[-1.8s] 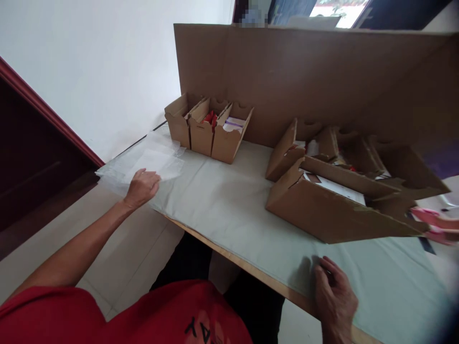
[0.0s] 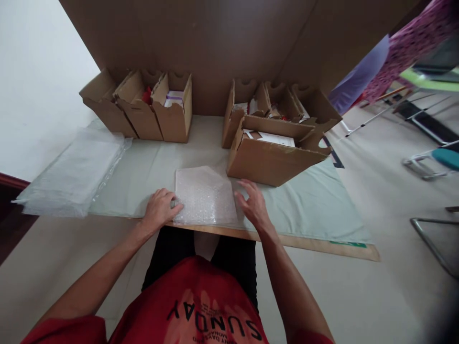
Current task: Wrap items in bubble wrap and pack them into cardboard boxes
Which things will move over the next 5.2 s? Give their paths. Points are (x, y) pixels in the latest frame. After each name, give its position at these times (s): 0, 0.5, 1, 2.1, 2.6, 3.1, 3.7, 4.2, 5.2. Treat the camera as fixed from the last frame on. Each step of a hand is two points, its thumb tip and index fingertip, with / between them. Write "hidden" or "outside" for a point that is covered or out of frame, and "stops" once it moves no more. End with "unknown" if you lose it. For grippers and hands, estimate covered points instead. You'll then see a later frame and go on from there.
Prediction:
clear bubble wrap pouch: (205, 196) (196, 197) (196, 198) (194, 194) (210, 194) (205, 194) (204, 196) (215, 207) (205, 212)
cardboard bin holding a white carton: (271, 155) (269, 154) (312, 168) (318, 164) stops
left hand: (179, 203)/(176, 201) (171, 197)/(166, 191) (177, 192)/(171, 197) (179, 188)/(173, 191) (209, 196)/(206, 194) (218, 191)/(214, 195) (211, 191)/(209, 193) (228, 185)/(208, 187) (172, 212)/(180, 202)
right hand: (236, 192)/(234, 182) (288, 164)/(301, 146) (349, 163)/(345, 166) (220, 197)/(218, 191) (228, 186)/(232, 178) (222, 186)/(223, 174) (219, 200)/(218, 193) (209, 227)/(220, 193) (238, 206)/(229, 197)

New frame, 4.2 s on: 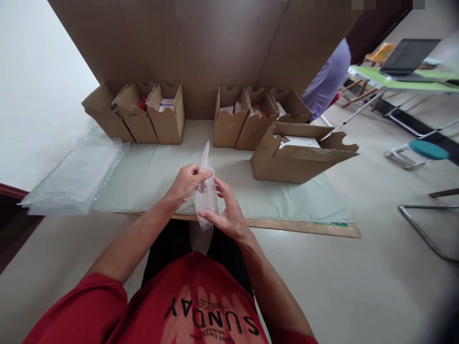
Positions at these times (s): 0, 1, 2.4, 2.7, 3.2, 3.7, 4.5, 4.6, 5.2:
clear bubble wrap pouch: (205, 191) (198, 195) (207, 196) (207, 199) (212, 198) (204, 190) (204, 192) (203, 187) (200, 193)
left hand: (215, 171)/(200, 176) (169, 200)/(176, 191) (199, 210)/(195, 195) (178, 179)/(182, 181) (179, 184)/(182, 181) (179, 175)/(177, 175) (185, 178)/(182, 174) (184, 177)/(181, 173) (195, 188)/(195, 177)
right hand: (201, 209)/(210, 179) (225, 188)/(218, 183) (196, 190)/(199, 170) (194, 194)/(198, 173) (208, 188)/(213, 167) (216, 229)/(207, 223) (224, 183)/(224, 182) (226, 181)/(226, 182) (208, 184)/(207, 175)

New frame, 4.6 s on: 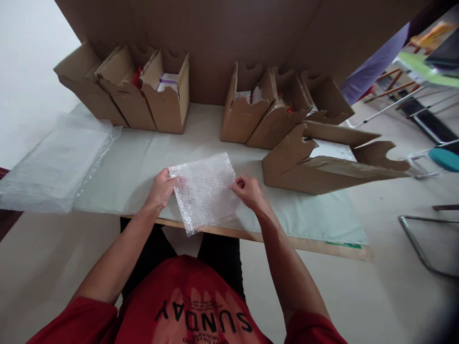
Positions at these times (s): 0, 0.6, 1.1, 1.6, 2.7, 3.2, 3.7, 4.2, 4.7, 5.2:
clear bubble wrap pouch: (204, 191) (201, 195) (203, 196) (204, 192) (206, 188) (206, 191) (207, 192) (213, 195) (197, 192) (195, 196)
left hand: (183, 178)/(180, 171) (195, 190)/(196, 176) (201, 188)/(204, 174) (191, 208)/(193, 193) (188, 188)/(191, 176) (197, 193)/(201, 191) (191, 186)/(189, 179) (189, 174)/(182, 161) (176, 183)/(170, 187) (172, 188)/(169, 188)
right hand: (231, 186)/(232, 186) (210, 186)/(209, 174) (208, 182)/(207, 172) (233, 189)/(236, 190) (198, 190)/(200, 170) (211, 177)/(206, 170) (219, 173)/(221, 168) (207, 175)/(214, 176) (231, 191)/(229, 183) (219, 195)/(224, 196)

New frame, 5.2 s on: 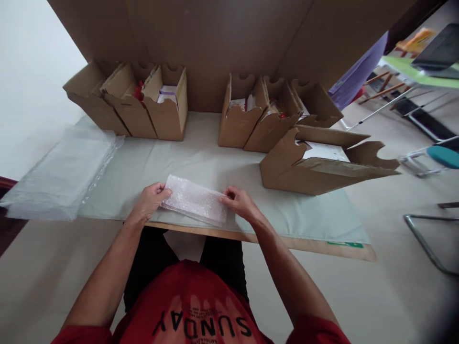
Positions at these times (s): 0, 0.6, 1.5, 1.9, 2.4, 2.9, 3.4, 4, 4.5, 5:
clear bubble wrap pouch: (195, 200) (203, 190) (199, 192) (202, 191) (201, 192) (201, 187) (199, 196) (200, 195) (203, 207) (267, 215)
left hand: (172, 192)/(169, 193) (188, 217)/(203, 208) (195, 210)/(200, 207) (196, 200)/(196, 200) (193, 202)/(189, 187) (200, 213)/(207, 200) (192, 208)/(198, 196) (191, 193)/(188, 181) (198, 205)/(199, 196) (266, 221)/(276, 221)
right hand: (218, 199)/(223, 200) (218, 213)/(224, 200) (219, 214)/(216, 199) (213, 201)/(218, 211) (211, 201)/(213, 201) (209, 215)/(198, 200) (209, 206)/(201, 198) (204, 194)/(205, 190) (207, 212)/(210, 202) (267, 225)/(261, 208)

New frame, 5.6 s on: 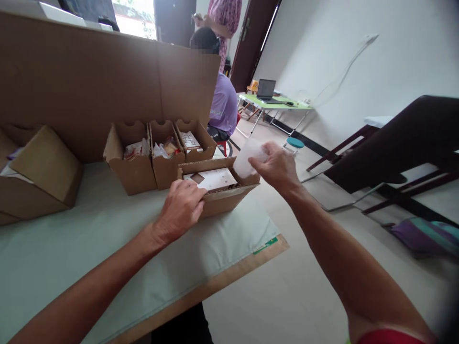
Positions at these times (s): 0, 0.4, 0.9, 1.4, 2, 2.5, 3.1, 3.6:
clear bubble wrap pouch: (248, 159) (238, 169) (239, 170) (239, 170) (236, 170) (233, 170) stops
left hand: (201, 200)/(206, 195) (201, 200)/(206, 198) (202, 201)/(207, 199) (202, 200)/(207, 198) (202, 200)/(207, 197) (205, 203)/(205, 202) (229, 201)/(211, 208) (225, 202)/(212, 207)
right hand: (251, 158)/(256, 152) (242, 169)/(245, 165) (241, 169)/(246, 167) (237, 167)/(242, 168) (234, 169)/(234, 170) (231, 171)/(231, 169) (235, 177)/(236, 178) (231, 181)/(230, 180)

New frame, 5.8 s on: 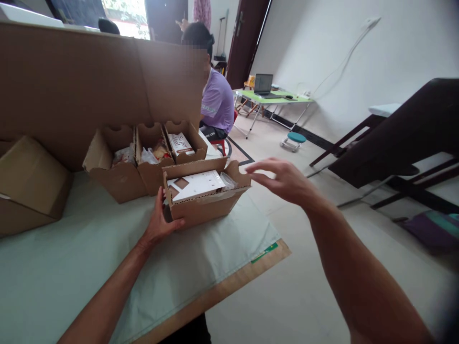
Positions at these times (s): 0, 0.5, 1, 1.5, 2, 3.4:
cardboard bin holding a white carton: (204, 194) (175, 217) (137, 236) (134, 236) (112, 252) (89, 243)
left hand: (185, 220)/(161, 186) (147, 256)/(133, 213) (54, 311)/(49, 251) (74, 292)/(87, 250) unknown
right hand: (249, 177)/(243, 176) (199, 232)/(204, 213) (181, 262)/(195, 224) (158, 255)/(170, 227) (190, 255)/(212, 203) (144, 245)/(152, 214)

